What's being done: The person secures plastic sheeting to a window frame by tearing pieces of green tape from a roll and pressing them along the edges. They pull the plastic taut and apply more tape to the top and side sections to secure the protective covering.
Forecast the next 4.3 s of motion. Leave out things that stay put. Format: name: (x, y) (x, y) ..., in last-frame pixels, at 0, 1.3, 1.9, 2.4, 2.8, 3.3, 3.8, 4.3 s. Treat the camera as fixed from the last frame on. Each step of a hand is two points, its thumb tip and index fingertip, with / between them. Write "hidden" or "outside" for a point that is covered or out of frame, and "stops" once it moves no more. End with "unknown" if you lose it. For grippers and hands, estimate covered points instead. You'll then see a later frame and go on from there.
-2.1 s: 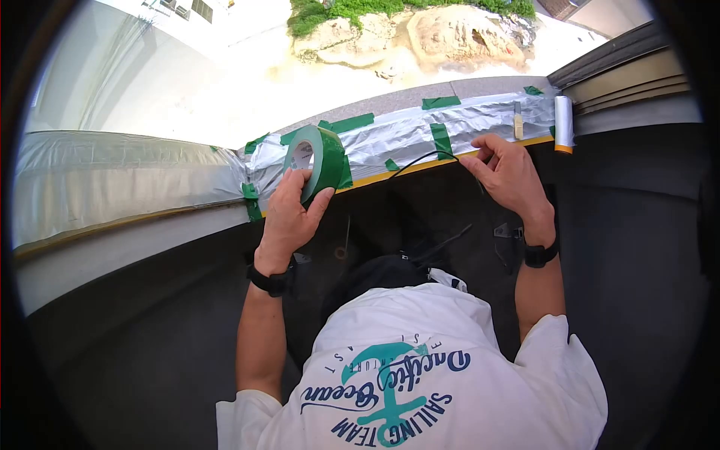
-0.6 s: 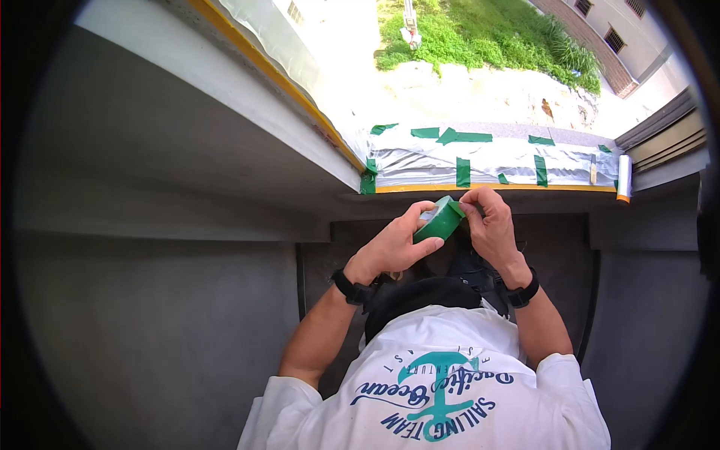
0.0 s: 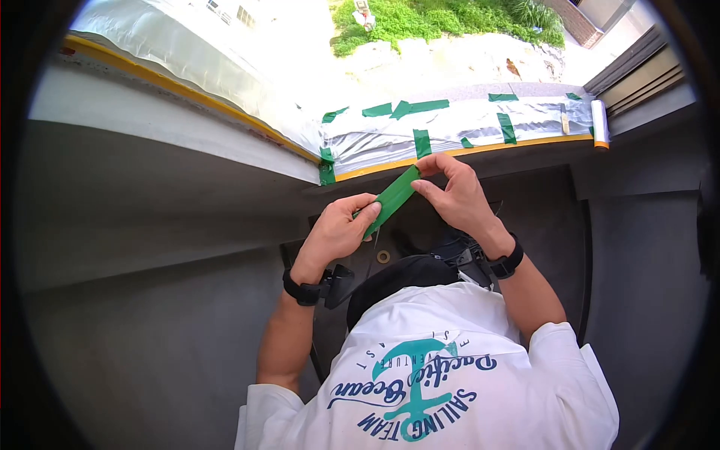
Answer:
green tape roll: (367, 220) hidden (357, 189) (391, 129) (402, 116) (419, 97) hidden hidden
piece of green tape: hidden hidden hidden (580, 104) (564, 104) (541, 83) (376, 151) (107, 383)
left hand: (378, 205)/(382, 207) (381, 204)/(382, 197) (352, 169)/(352, 168) (415, 141)/(394, 101) (430, 112)/(405, 88) (468, 105)/(437, 87) (379, 180)/(374, 181) (125, 402)/(122, 398)
right hand: (420, 185)/(421, 172) (393, 207)/(406, 203) (406, 207)/(415, 202) (583, 94)/(573, 85) (565, 96)/(557, 90) (554, 76)/(536, 68) (424, 165)/(368, 121) unknown

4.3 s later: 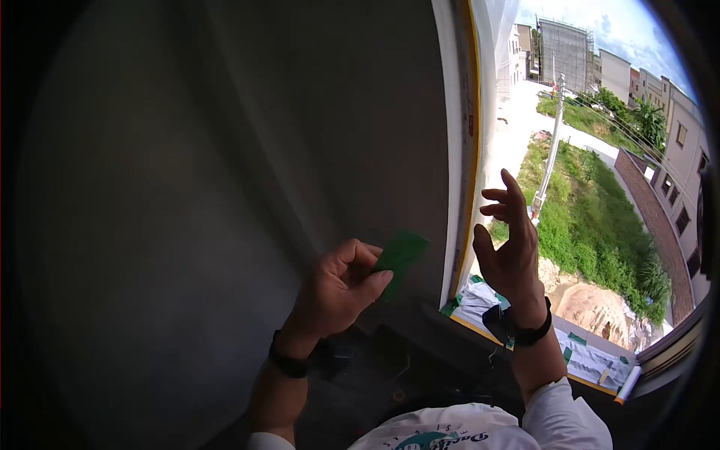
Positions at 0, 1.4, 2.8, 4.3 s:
piece of green tape: (399, 261) (580, 51) outside outside
translucent plastic sheeting with yellow edge: (493, 79) (494, 58) (440, 19) (452, 45)
left hand: (388, 275)/(382, 271) outside outside outside
right hand: (475, 228)/(499, 175) (597, 49)/(581, 39) (508, 5)/(563, 4) outside

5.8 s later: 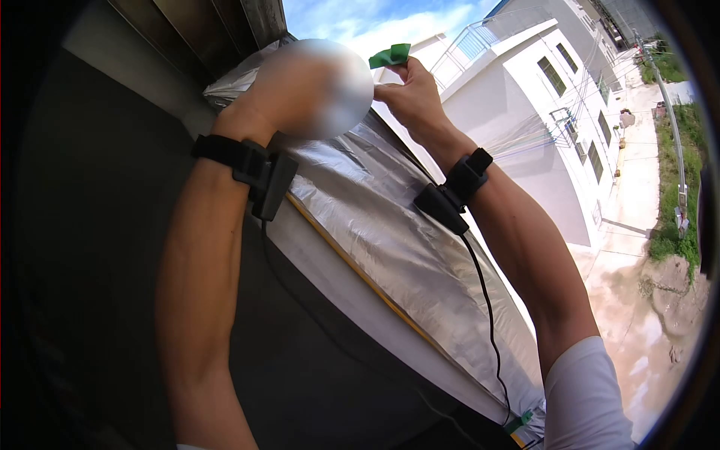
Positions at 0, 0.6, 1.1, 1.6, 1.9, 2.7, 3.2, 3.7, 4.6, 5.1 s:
piece of green tape: (389, 56) (403, 58) (376, 59) (361, 81) (348, 85) (351, 89) hidden hidden hidden hidden
translucent plastic sheeting with yellow edge: (394, 231) (359, 231) (358, 238) (368, 241) (365, 235) (376, 237) (376, 235) (376, 234) (474, 384) (474, 384)
left hand: (330, 85)/(343, 63) (317, 117)/(324, 93) (325, 112)/(326, 86) (342, 119)/(336, 86) (333, 115)/(326, 81) (342, 117)/(343, 96) (335, 110)/(338, 88) (335, 108)/(337, 88) (335, 81)/(334, 67) (155, 143)/(202, 105)
right hand: (367, 87)/(383, 61) (400, 65)/(402, 62) (378, 62)/(368, 62) (357, 82)/(359, 84) (343, 91)/(344, 94) (337, 92)/(350, 112) (340, 93)/(340, 92) (362, 52)/(321, 87) (381, 39)/(362, 81) (456, 21)/(434, 79)

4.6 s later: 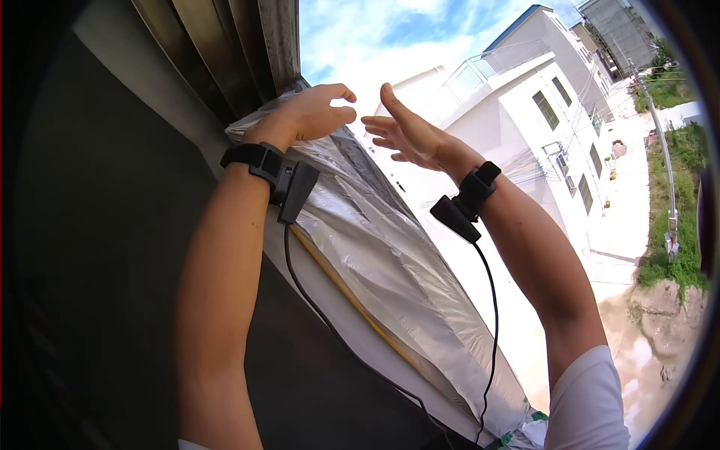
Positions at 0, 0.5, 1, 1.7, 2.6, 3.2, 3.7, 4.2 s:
left hand: (344, 120)/(343, 105) (192, 167)/(235, 138) unknown
right hand: (390, 86)/(366, 120) (459, 82)/(433, 126) unknown

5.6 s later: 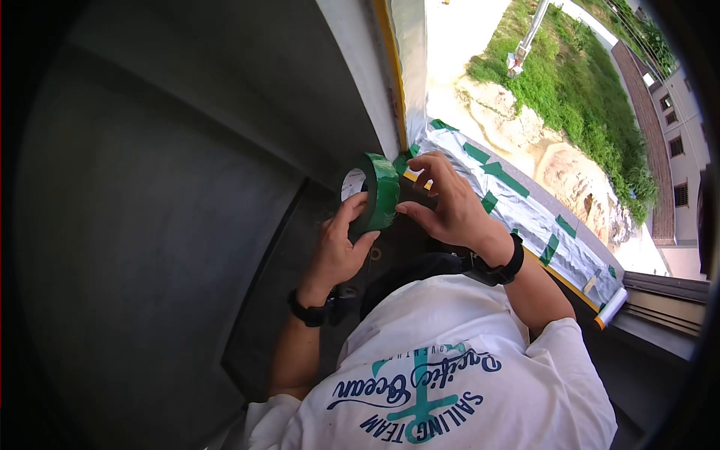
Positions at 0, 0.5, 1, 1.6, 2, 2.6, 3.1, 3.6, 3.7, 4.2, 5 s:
green tape roll: (370, 193) (368, 206) (364, 208) (358, 226) (358, 255) (343, 232) (358, 249) (361, 254) (362, 253) (368, 245) (383, 250)
left hand: (378, 232)/(369, 194) (372, 242)/(366, 195) (370, 249)/(364, 200) (368, 233)/(367, 205) (372, 247)/(378, 230) (356, 224)/(352, 226) (370, 250)/(361, 252) (375, 244)/(365, 254) (376, 242)/(368, 251) (380, 235)/(372, 239) (391, 238)/(395, 237)
right hand: (406, 205)/(409, 178) (403, 197)/(406, 185) (396, 213)/(402, 202) (395, 223)/(400, 215) (413, 210)/(419, 206) (421, 187)/(434, 191) (389, 234)/(376, 221) (386, 244)/(385, 237) (387, 241)/(383, 232) (393, 232)/(398, 234) (399, 257)/(409, 251)

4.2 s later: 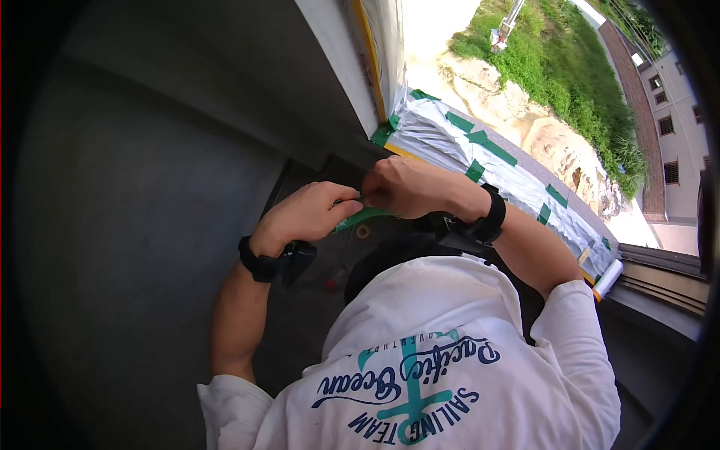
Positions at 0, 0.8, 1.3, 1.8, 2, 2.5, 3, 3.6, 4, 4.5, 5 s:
green tape roll: (348, 219) (367, 224) (399, 186) (475, 141) (482, 150) stops
piece of green tape: hidden hidden (544, 200) (615, 308) (615, 345) (634, 326) (660, 292) (269, 66) hidden hidden hidden
left hand: (358, 207)/(352, 213) (371, 209)/(375, 209) (403, 204)/(412, 163) (490, 168)/(504, 142) (492, 171)/(507, 153) (497, 166)/(504, 147) (522, 192)/(530, 163) (287, 210)/(316, 122) unknown
right hand: (372, 203)/(378, 205) (381, 230)/(391, 223) (534, 199)/(540, 198) (627, 310)/(614, 310) (625, 341)/(612, 343) (629, 334)/(619, 335) (672, 296)/(666, 271) (584, 62)/outside unknown

